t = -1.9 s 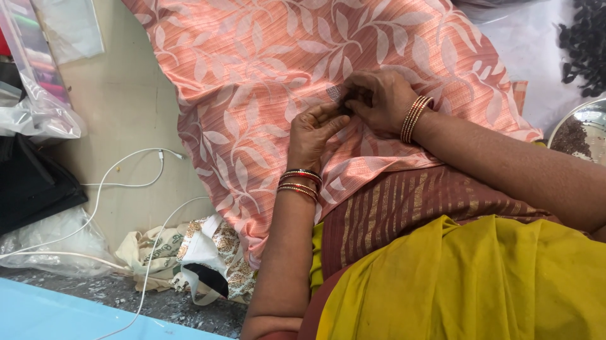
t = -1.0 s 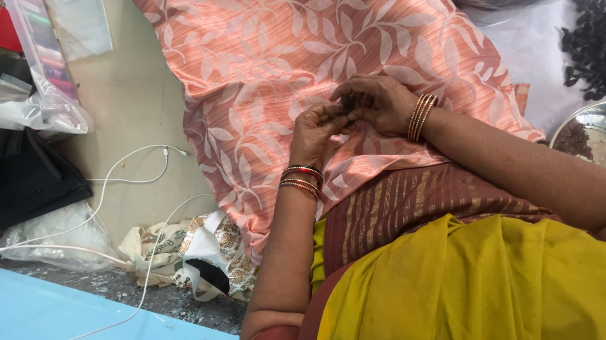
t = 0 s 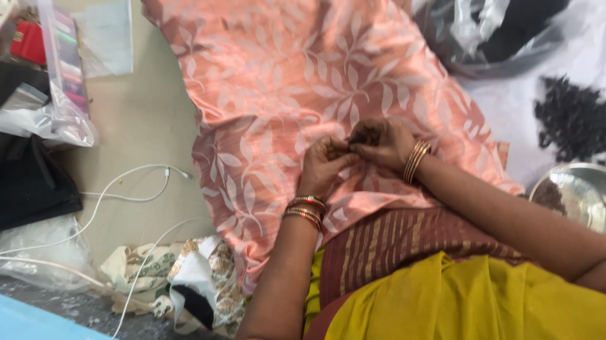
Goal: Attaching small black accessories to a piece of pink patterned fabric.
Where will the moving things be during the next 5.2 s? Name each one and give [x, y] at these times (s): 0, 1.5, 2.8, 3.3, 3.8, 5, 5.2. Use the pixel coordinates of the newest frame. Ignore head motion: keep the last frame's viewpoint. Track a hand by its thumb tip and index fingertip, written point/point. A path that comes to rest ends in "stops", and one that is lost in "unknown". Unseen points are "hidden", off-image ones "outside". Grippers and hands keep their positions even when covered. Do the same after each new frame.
small black fabric piece: [350, 144] [364, 150] [343, 154] [343, 154] [371, 152] [357, 158] [358, 155]
left hand: [353, 156]/[347, 148] [361, 159]/[359, 159] [356, 151]/[351, 151] [355, 151]/[345, 142] [371, 164]/[367, 145] [358, 154]/[362, 159] [362, 154]/[364, 160]
right hand: [354, 149]/[353, 142] [365, 147]/[364, 145] [360, 174]/[347, 149] [367, 168]/[335, 145] [369, 147]/[361, 134] [370, 168]/[342, 140] [373, 168]/[344, 136]

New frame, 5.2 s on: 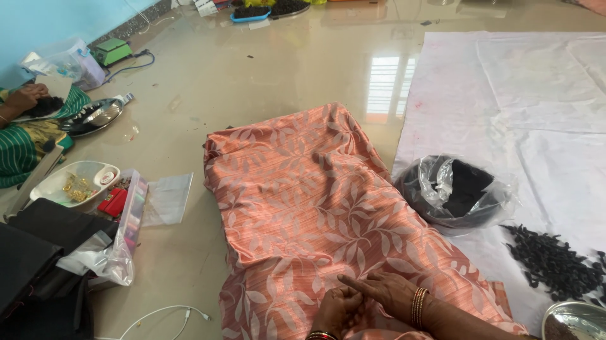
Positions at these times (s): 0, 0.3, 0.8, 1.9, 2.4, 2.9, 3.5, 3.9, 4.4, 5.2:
small black fabric piece: [358, 291] [371, 294] [369, 293] [363, 291] [375, 291] [350, 284] [356, 284] [364, 281] [351, 283] [360, 292]
left hand: [361, 291]/[364, 297] [366, 303]/[366, 296] [370, 294]/[372, 280] [361, 289]/[359, 290] [367, 293]/[370, 289] [352, 282]/[355, 284] [358, 286]/[355, 286] [360, 286]/[363, 279] [355, 283]/[359, 284] [362, 296]/[360, 295]
right hand: [372, 303]/[344, 272] [373, 299]/[363, 251] [372, 289]/[368, 262] [372, 298]/[348, 266] [369, 287]/[365, 266] [361, 288]/[342, 262] [367, 292]/[359, 286] [364, 276]/[378, 285] [359, 289]/[347, 277] [367, 299]/[368, 295]

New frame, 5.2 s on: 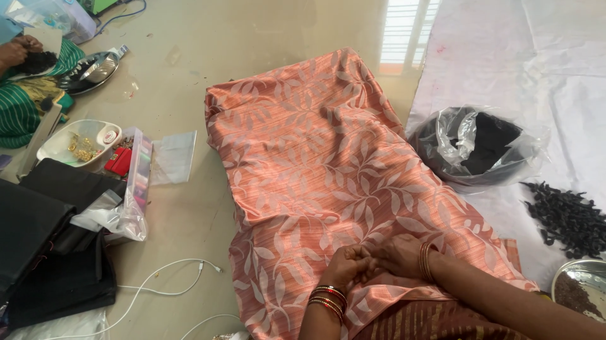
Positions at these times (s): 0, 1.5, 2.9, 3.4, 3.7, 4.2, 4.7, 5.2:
small black fabric piece: [370, 256] [366, 249] [383, 268] [361, 249] [384, 236] hidden hidden hidden
left hand: [372, 259]/[370, 259] [367, 251]/[364, 254] [396, 296]/[382, 295] [384, 282]/[374, 265] [378, 255]/[377, 232] [365, 269]/[361, 251] [361, 273]/[354, 260] [362, 270]/[359, 260]
right hand: [377, 263]/[379, 258] [378, 256]/[368, 247] [376, 267]/[392, 273] [355, 245]/[359, 259] [388, 227]/[381, 234] outside outside outside

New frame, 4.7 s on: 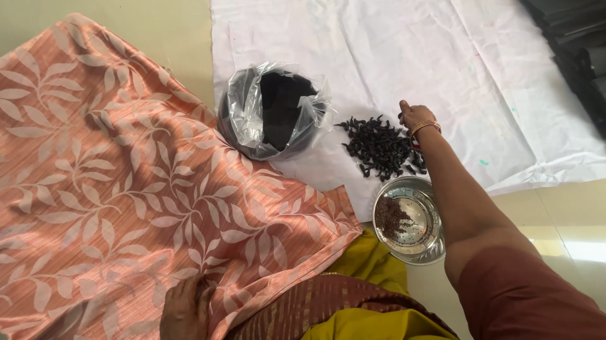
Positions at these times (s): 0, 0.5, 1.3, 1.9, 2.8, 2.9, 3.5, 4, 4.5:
small black fabric piece: hidden hidden hidden [266, 137] [174, 272] [140, 295] [172, 286] [187, 278] [213, 278]
sheer black fabric square: hidden hidden hidden hidden hidden [149, 274] [163, 261] [166, 261] [155, 265]
left hand: [212, 288]/[202, 276] [209, 289]/[202, 279] [202, 299]/[197, 295] [195, 286]/[198, 280] [157, 291]/[152, 290] [152, 287]/[130, 285] [160, 278]/[168, 273] [184, 276]/[183, 267] [213, 284]/[212, 266]
right hand: [401, 99]/[401, 124] [416, 101]/[401, 123] [285, 146]/[283, 126] [258, 126]/[259, 123] [181, 266]/[168, 250] [180, 267]/[166, 247] [251, 218]/[241, 198] [380, 220]/[385, 186] [378, 204]/[392, 184]

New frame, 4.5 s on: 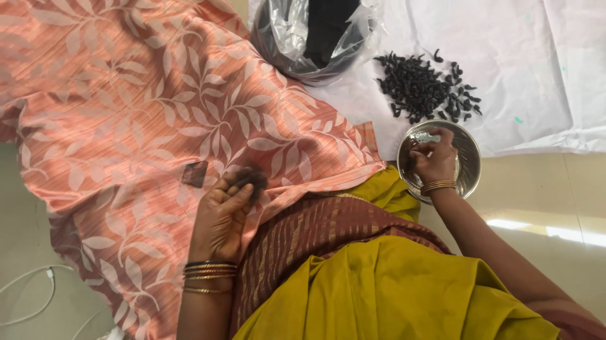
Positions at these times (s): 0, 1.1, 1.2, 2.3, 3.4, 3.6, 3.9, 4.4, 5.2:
small black fabric piece: [249, 180] [253, 190] [251, 191] [255, 187] [257, 191] [254, 194] [254, 194] [252, 193] [252, 189]
left hand: [248, 185]/[248, 170] [241, 182]/[255, 175] [241, 182]/[255, 174] [241, 183]/[252, 170] [248, 188]/[251, 176] [245, 188]/[244, 183] [246, 191]/[245, 187] [248, 192]/[244, 189] [249, 195]/[248, 186]
right hand: [412, 152]/[432, 134] [259, 175]/[245, 151] [259, 174]/[240, 151] [264, 166]/[243, 151] [274, 183]/[264, 178] [270, 189]/[258, 185] [267, 192]/[257, 188] [263, 191]/[247, 173] [270, 185]/[262, 178]

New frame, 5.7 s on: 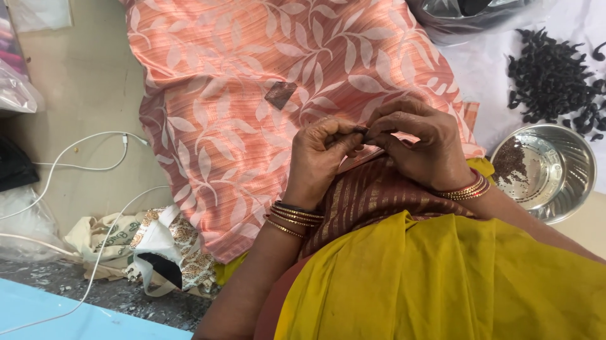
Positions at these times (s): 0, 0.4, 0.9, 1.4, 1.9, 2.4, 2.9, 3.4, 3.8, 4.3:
small black fabric piece: [362, 132] [359, 130] [361, 136] [366, 150] [362, 146] [363, 149] [366, 150] [353, 145] [359, 150] [361, 146]
left hand: [361, 138]/[364, 131] [356, 135]/[359, 127] [354, 138]/[359, 129] [355, 149]/[358, 137] [354, 145]/[360, 134] [345, 147]/[350, 140] [359, 157]/[354, 150] [344, 146]/[342, 141] [358, 151]/[356, 149] [352, 147]/[351, 144]
right hand: [378, 138]/[374, 128] [377, 136]/[374, 123] [379, 131]/[380, 123] [378, 164]/[354, 137] [373, 146]/[369, 137] [375, 160]/[355, 146] [373, 141]/[374, 134] [377, 169]/[349, 127] [373, 153]/[375, 149] [366, 139]/[371, 153]

